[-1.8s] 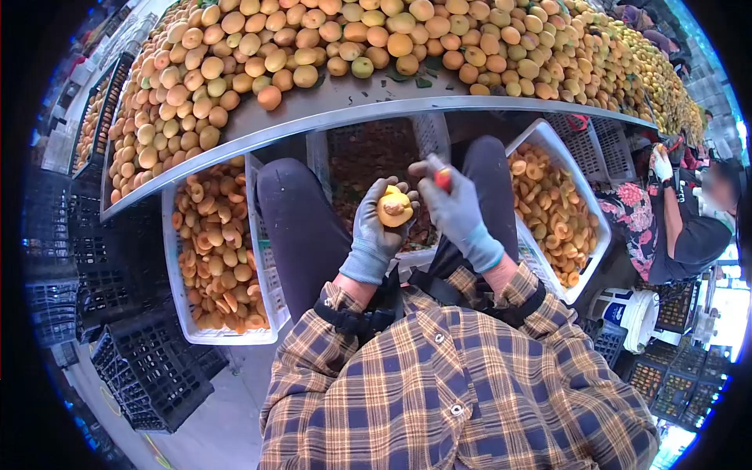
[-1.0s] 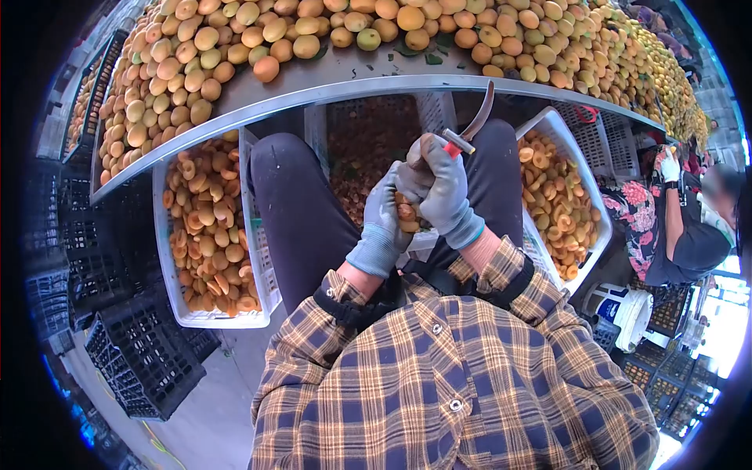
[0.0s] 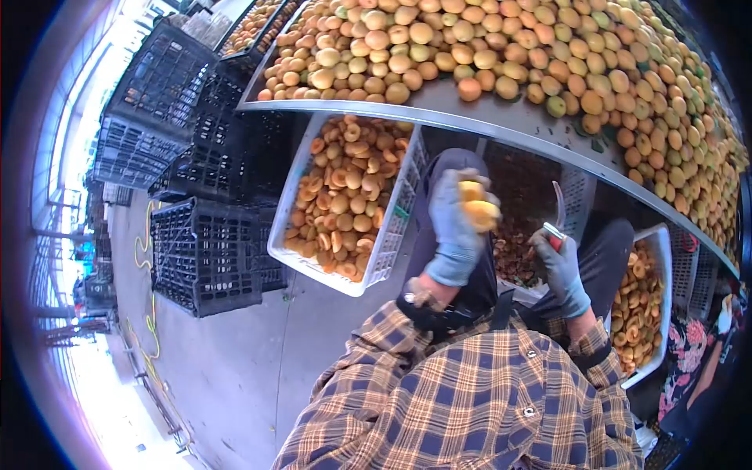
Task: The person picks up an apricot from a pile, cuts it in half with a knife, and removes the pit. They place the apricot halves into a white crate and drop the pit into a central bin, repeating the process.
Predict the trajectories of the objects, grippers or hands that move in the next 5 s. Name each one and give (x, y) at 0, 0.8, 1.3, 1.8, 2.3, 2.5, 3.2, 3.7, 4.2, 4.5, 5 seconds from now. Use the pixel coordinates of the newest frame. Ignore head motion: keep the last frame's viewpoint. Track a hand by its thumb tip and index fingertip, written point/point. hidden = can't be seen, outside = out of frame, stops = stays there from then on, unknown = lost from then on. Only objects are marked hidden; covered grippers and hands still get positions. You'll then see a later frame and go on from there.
red-handled curved knife: (557, 226) (555, 219) (579, 229) (588, 238) (590, 228) (581, 228) (580, 214) (576, 242) (571, 239) (567, 238) (558, 235)
reddish-orange apricot: (469, 89) (469, 89) (473, 90) (578, 216) (577, 225) (570, 226) (564, 216) (567, 216) (574, 227) (568, 224) (560, 222)
left hand: (449, 173)/(471, 174) (314, 143)/(320, 142) (479, 87)/(471, 85) (569, 200)/(586, 205) (572, 218)/(583, 214) (565, 217)/(579, 218) (562, 215)/(569, 210) (554, 200)/(579, 208) (574, 221)/(579, 215) (563, 212)/(576, 220) (554, 209)/(564, 216)
right hand: (535, 238)/(534, 245) (546, 235)/(553, 225) (574, 244)/(574, 239) (590, 253)/(583, 257) (589, 244)/(581, 238) (583, 244)/(580, 239) (579, 231)/(586, 228) (575, 257)/(566, 258) (571, 249)/(566, 256) (567, 250)/(556, 254) (555, 247)/(547, 256)

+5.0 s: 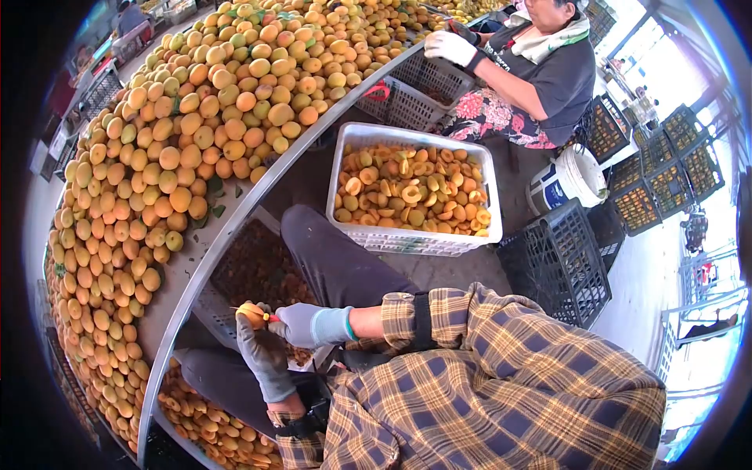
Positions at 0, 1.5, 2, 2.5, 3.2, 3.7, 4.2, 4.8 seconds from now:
red-handled curved knife: (266, 316) (267, 319) (256, 327) (247, 317) (240, 335) (242, 317) (243, 327) (242, 318)
reddish-orange apricot: (250, 315) (252, 317) (274, 323) (261, 327) (256, 335) (246, 342) (232, 353) (229, 352)
left hand: (234, 323)/(248, 306) (235, 324)/(257, 308) (251, 318)/(281, 304) (241, 330)/(267, 311) (238, 328)/(251, 311) (223, 359)/(226, 332) (224, 371)/(208, 351) (208, 370)/(202, 350)
right hand: (273, 328)/(285, 329) (275, 328)/(282, 322) (281, 341)/(256, 306) (257, 347)/(253, 317) (258, 342)/(251, 322) (258, 352)/(254, 315) (256, 349)/(243, 330) (258, 340)/(250, 332)

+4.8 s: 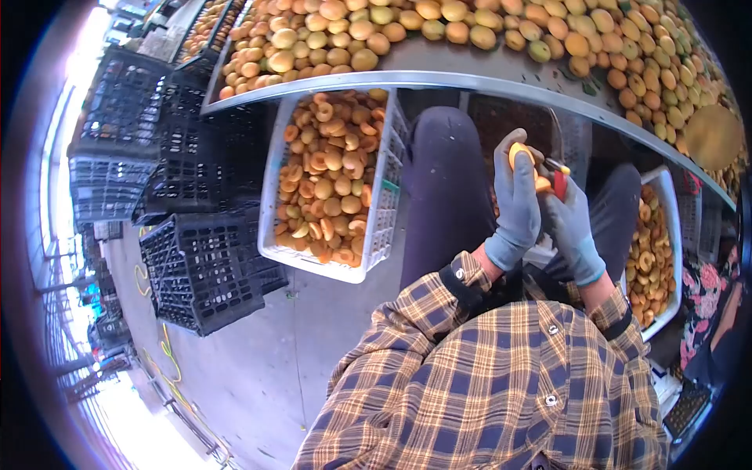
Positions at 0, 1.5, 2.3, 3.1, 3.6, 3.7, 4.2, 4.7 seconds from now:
red-handled curved knife: (559, 168) (580, 185) (585, 208) (566, 206) (563, 198) (567, 191) (557, 193) (553, 196)
yellow-green apricot: hidden hidden (576, 179) (567, 176) (565, 179) (561, 173) (552, 177) (550, 177)
left hand: (520, 154)/(519, 135) (503, 47)/(476, 25) (561, 151)/(586, 165) (555, 159)/(578, 177) (557, 164)/(573, 178) (550, 155)/(566, 169) (542, 153)/(555, 172) (541, 153)/(554, 167)
right hand: (545, 194)/(544, 180) (578, 200)/(582, 195) (589, 223)/(580, 231) (566, 214)/(557, 224) (563, 206)/(558, 217) (569, 201)/(561, 211) (555, 205)/(548, 215) (553, 207)/(547, 217)

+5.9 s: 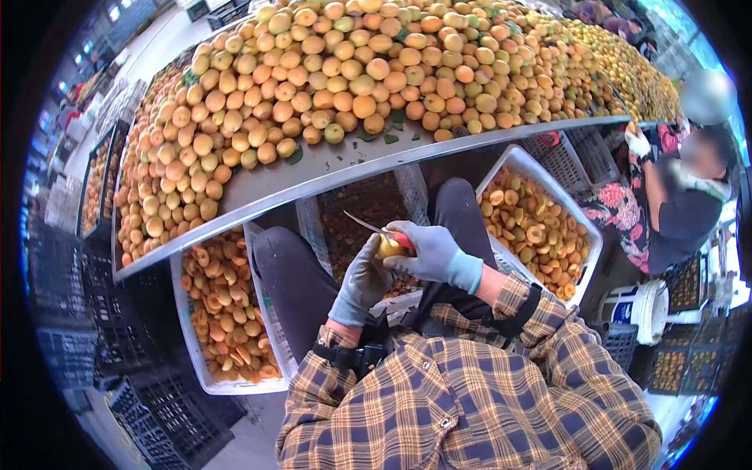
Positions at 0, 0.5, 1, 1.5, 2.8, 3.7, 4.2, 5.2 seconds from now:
red-handled curved knife: (384, 233) (376, 269) (365, 242) (376, 245) (425, 180) (394, 231) (387, 233) (342, 268)
yellow-green apricot: (390, 247) (384, 255) (371, 251) (373, 249) (401, 277) (364, 263) (367, 250) (247, 285)
left hand: (366, 236)/(389, 231) (367, 234)/(397, 241) (350, 238)/(369, 237) (349, 232)/(380, 224) (385, 239)/(420, 262) (341, 233)/(367, 237) (357, 237)/(369, 238) (242, 273)/(230, 263)
right hand: (391, 264)/(393, 226) (390, 270)/(377, 237) (370, 256)/(375, 235) (382, 263)/(376, 245) (417, 182)/(410, 208) (376, 249)/(378, 228) (375, 257)/(370, 250) (334, 271)/(336, 266)

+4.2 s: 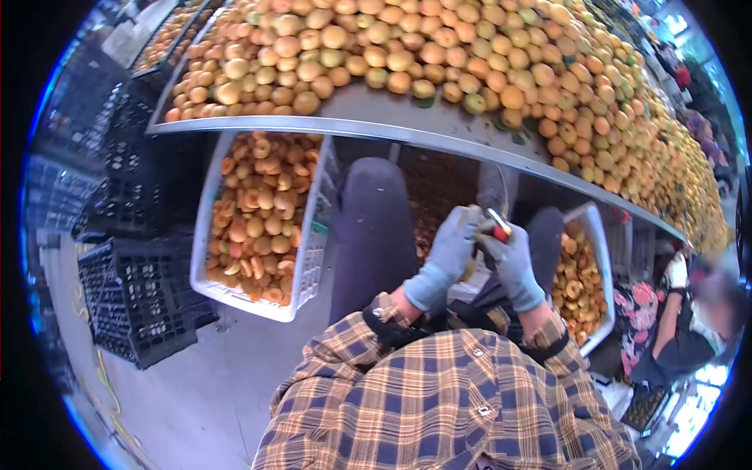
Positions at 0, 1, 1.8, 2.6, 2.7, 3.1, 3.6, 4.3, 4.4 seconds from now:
red-handled curved knife: (501, 223) (450, 234) (482, 215) (511, 207) (509, 220) (491, 249) (475, 238) (481, 228) (478, 236)
yellow-green apricot: (475, 229) (339, 202) hidden hidden hidden hidden hidden hidden hidden
pale yellow apricot: hidden hidden hidden (467, 142) (477, 181) (481, 215) (474, 220) stops
left hand: (475, 213)/(478, 219) (342, 187)/(329, 170) (252, 129)/(257, 124) (474, 145)/(466, 129) (477, 176)/(479, 166) (468, 200)/(491, 207) (465, 209)/(479, 209) (470, 208)/(473, 212) (462, 204)/(475, 213)
right hand: (478, 239)/(475, 230) (439, 232)/(444, 230) (479, 228)/(479, 229) (515, 219)/(503, 225) (513, 231)/(501, 236) (492, 259)/(486, 264) (476, 249)/(471, 257) (484, 234)/(475, 256) (475, 247)/(469, 254)

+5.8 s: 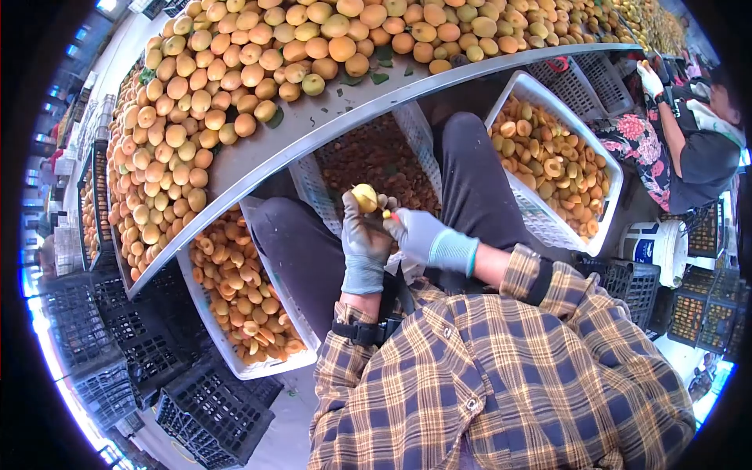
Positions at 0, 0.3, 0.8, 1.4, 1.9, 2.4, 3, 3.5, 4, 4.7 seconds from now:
red-handled curved knife: (382, 210) (380, 204) (382, 210) (390, 204) (374, 232) (359, 198) (459, 135) (418, 180) (436, 130) (382, 214)
pale yellow apricot: (364, 197) (367, 199) (370, 200) (391, 213) (385, 223) (359, 209) (399, 215) (407, 224) (409, 223) (387, 217)
left hand: (342, 197)/(368, 192) (348, 195)/(374, 193) (349, 199)/(382, 195) (359, 201)/(399, 192) (357, 211)/(400, 218) (333, 210)/(369, 209) (393, 219)/(403, 190) (394, 211)/(408, 202) (385, 206)/(405, 202) (373, 208)/(387, 185)
right hand: (385, 224)/(395, 225) (378, 214)/(385, 220) (383, 220)/(392, 220) (388, 234)/(389, 189) (385, 245)/(376, 210) (360, 216)/(359, 199) (419, 148)/(407, 171) (377, 196)/(384, 200) (419, 133)/(414, 159) (382, 226)/(378, 197)

